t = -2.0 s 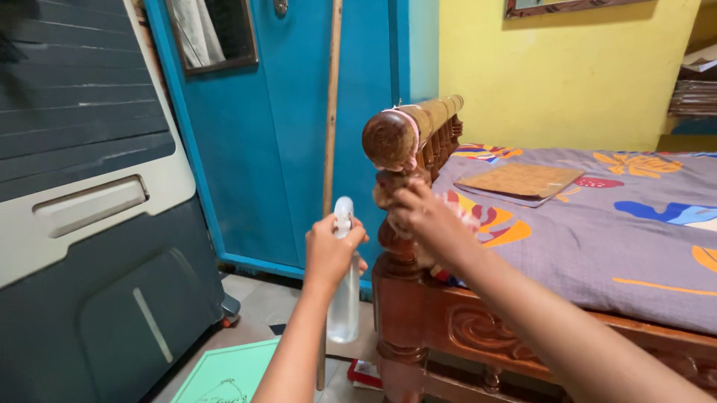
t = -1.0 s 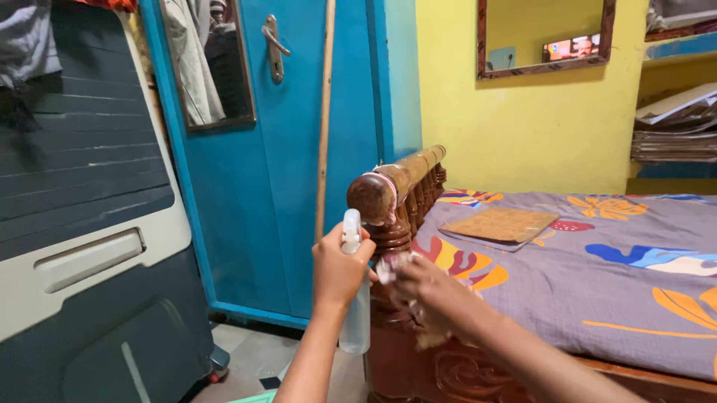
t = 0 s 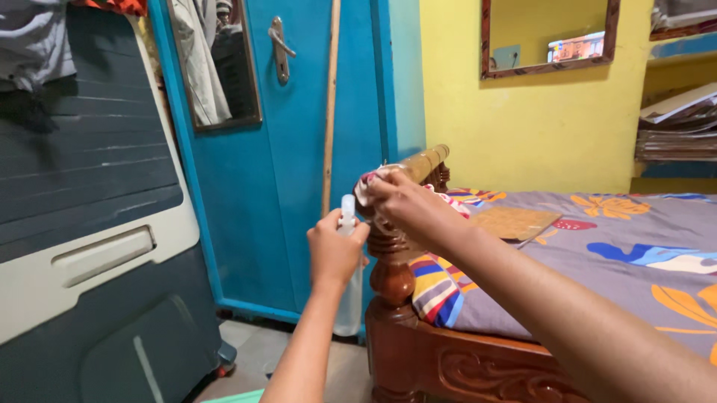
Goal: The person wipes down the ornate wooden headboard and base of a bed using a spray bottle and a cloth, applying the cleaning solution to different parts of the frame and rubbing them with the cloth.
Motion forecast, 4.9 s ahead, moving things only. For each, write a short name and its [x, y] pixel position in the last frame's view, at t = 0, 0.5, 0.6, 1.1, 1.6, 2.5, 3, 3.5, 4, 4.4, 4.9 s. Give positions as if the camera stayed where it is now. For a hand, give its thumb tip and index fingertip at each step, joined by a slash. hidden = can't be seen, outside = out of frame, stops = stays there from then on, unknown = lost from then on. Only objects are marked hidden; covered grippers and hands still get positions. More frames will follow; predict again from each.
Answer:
clear plastic spray bottle: [350, 278] [354, 262] [351, 258] [351, 271] [347, 298] [339, 304] [354, 289] [357, 291] [355, 297] [355, 306] [359, 303]
white and pink patterned cloth: [412, 199] [435, 224] [429, 204] [424, 226] [418, 226] [396, 219] [397, 219] [430, 237] [422, 227] [398, 206] [390, 218]
left hand: [362, 222]/[358, 227] [367, 204]/[362, 209] [358, 201]/[356, 206] [361, 215]/[359, 220] [358, 245]/[356, 248] [351, 250]/[349, 253] [365, 235]/[365, 236] [373, 235]/[375, 243] [369, 246]/[369, 248] [367, 257]/[367, 258] [371, 253]/[368, 254]
right hand: [395, 221]/[378, 211] [414, 233]/[403, 227] [408, 226]/[399, 218] [402, 248]/[389, 238] [394, 248]/[381, 233] [397, 213]/[389, 177] [407, 212]/[396, 186] [432, 233]/[418, 213] [393, 249]/[374, 234] [391, 226]/[376, 208] [394, 212]/[381, 193]

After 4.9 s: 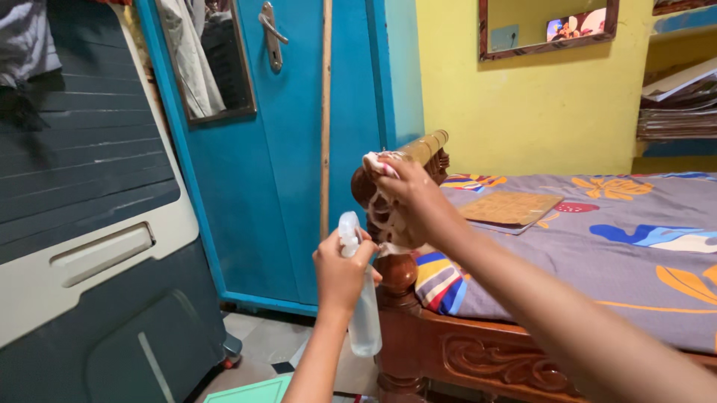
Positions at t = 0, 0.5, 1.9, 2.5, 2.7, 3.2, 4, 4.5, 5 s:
clear plastic spray bottle: [361, 293] [351, 288] [349, 287] [360, 316] [368, 318] [374, 319] [375, 323] [371, 321] [369, 318]
white and pink patterned cloth: [390, 207] [404, 204] [394, 259] [439, 304] [445, 305] [427, 295] [407, 252] [420, 255] [415, 276]
left hand: [371, 243]/[368, 243] [360, 238]/[359, 240] [356, 232]/[357, 235] [371, 263]/[373, 265] [380, 266]/[380, 268] [388, 270]/[386, 274] [389, 274]/[389, 273] [384, 270]/[384, 270] [384, 268]/[382, 267]
right hand: [393, 200]/[380, 182] [407, 185]/[397, 163] [385, 247]/[372, 228] [423, 282]/[412, 270] [434, 290]/[417, 276] [422, 288]/[402, 262] [413, 251]/[399, 221] [420, 231]/[405, 204] [423, 281]/[403, 251]

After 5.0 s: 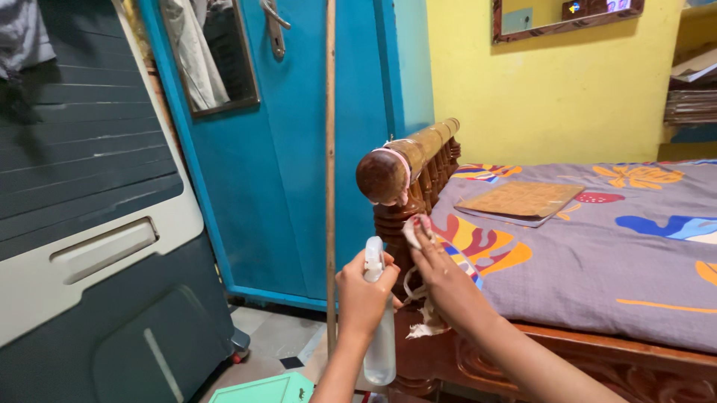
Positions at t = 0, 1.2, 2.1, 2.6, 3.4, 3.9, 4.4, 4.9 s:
clear plastic spray bottle: [379, 320] [369, 317] [367, 322] [370, 322] [396, 330] [401, 333] [378, 345] [390, 342]
white and pink patterned cloth: [428, 274] [417, 236] [422, 256] [432, 271] [442, 287] [444, 282] [417, 245] [402, 259]
left hand: [394, 266]/[392, 266] [381, 265]/[379, 264] [376, 268]/[377, 262] [381, 268]/[383, 261] [411, 280]/[409, 279] [414, 283]/[412, 285] [386, 302]/[388, 302] [400, 302]/[400, 300]
right hand: [436, 279]/[415, 248] [401, 250]/[407, 203] [422, 282]/[416, 274] [430, 307]/[416, 271] [444, 308]/[431, 275] [441, 312]/[430, 278] [420, 272]/[405, 246] [411, 292]/[393, 263]

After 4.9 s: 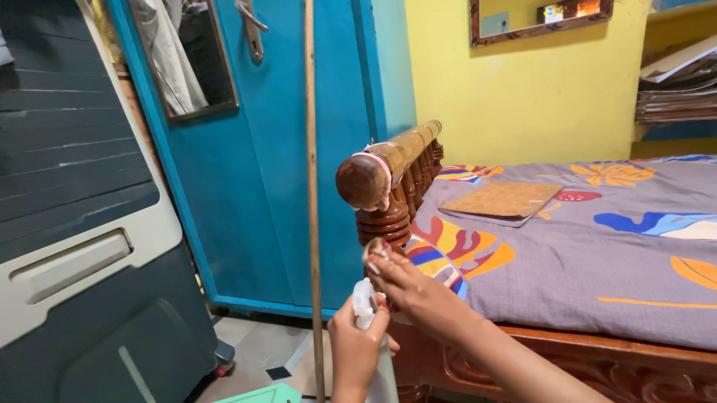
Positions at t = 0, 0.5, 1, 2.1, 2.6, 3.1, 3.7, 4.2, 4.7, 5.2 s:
clear plastic spray bottle: [375, 349] [376, 353] [400, 339] [401, 329] [390, 330] [378, 326] [391, 321] [396, 318] [393, 323] [352, 325]
white and pink patterned cloth: [387, 263] [416, 266] [478, 272] [499, 294] [470, 277] [412, 263] [454, 286] [455, 288] [454, 288] [391, 266]
left hand: [385, 307]/[385, 305] [385, 306]/[386, 308] [408, 290]/[409, 293] [403, 271]/[404, 282] [397, 274]/[396, 279] [384, 270]/[382, 267] [405, 264]/[400, 270] [407, 262]/[405, 267] [402, 270]/[399, 273] [359, 269]/[358, 270]
right hand: [396, 296]/[377, 267] [429, 272]/[415, 249] [500, 275]/[484, 244] [520, 293]/[506, 260] [483, 271]/[473, 242] [421, 249]/[415, 240] [467, 273]/[457, 272] [466, 277]/[455, 274] [464, 274]/[452, 269] [397, 281]/[395, 246]

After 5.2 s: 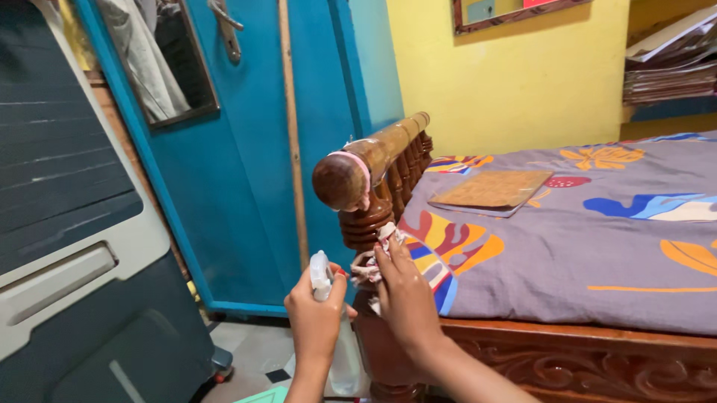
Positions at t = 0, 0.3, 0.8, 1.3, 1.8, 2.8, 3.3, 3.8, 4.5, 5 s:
clear plastic spray bottle: [336, 329] [337, 336] [333, 329] [339, 324] [351, 332] [357, 351] [314, 276] [308, 260] [358, 365] [348, 347]
white and pink patterned cloth: [375, 266] [368, 271] [414, 258] [380, 241] [440, 281] [442, 296] [430, 238] [393, 189] [404, 291] [395, 298]
left hand: [341, 272]/[340, 273] [343, 279]/[342, 279] [348, 277]/[346, 278] [350, 271]/[349, 271] [359, 274]/[358, 280] [367, 298]/[367, 299] [327, 220]/[326, 222] [320, 205]/[320, 206] [365, 320]/[365, 310] [364, 285]/[364, 291]
right hand: [382, 281]/[378, 246] [383, 291]/[366, 262] [380, 285]/[367, 266] [393, 264]/[373, 238] [448, 294]/[427, 272] [448, 295]/[431, 282] [434, 219]/[419, 218] [394, 174]/[378, 168] [380, 323]/[371, 308] [397, 334]/[376, 286]

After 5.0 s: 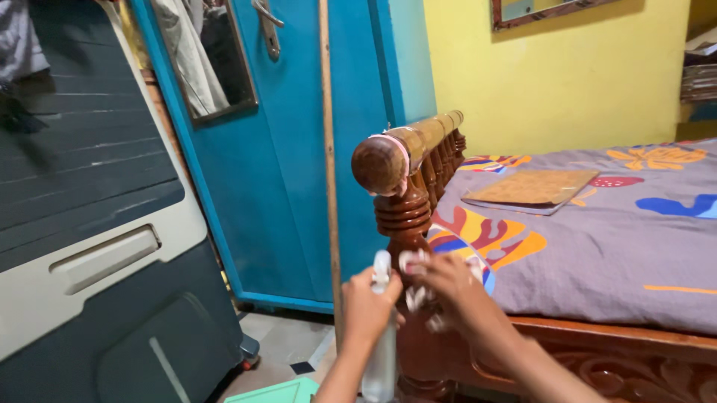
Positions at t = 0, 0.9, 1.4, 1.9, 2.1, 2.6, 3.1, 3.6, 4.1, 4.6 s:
clear plastic spray bottle: [381, 334] [392, 334] [385, 332] [359, 320] [360, 311] [368, 309] [360, 318] [352, 333] [364, 360] [371, 368]
white and pink patterned cloth: [431, 289] [449, 278] [440, 277] [438, 307] [423, 264] [443, 264] [438, 296] [417, 294] [436, 301] [440, 299]
left hand: [399, 273]/[398, 280] [409, 278]/[401, 283] [402, 277]/[398, 278] [376, 265]/[371, 270] [375, 258]/[370, 263] [382, 254]/[378, 259] [376, 262]/[373, 267] [368, 276]/[365, 276] [379, 304]/[377, 306] [387, 312]/[386, 314]
right hand: [431, 325]/[412, 275] [454, 280]/[434, 259] [452, 281]/[431, 253] [420, 348]/[395, 306] [431, 287]/[416, 257] [445, 260]/[435, 236] [424, 331]/[417, 296] [397, 321]/[380, 285] [434, 350]/[411, 295] [454, 297]/[441, 290]

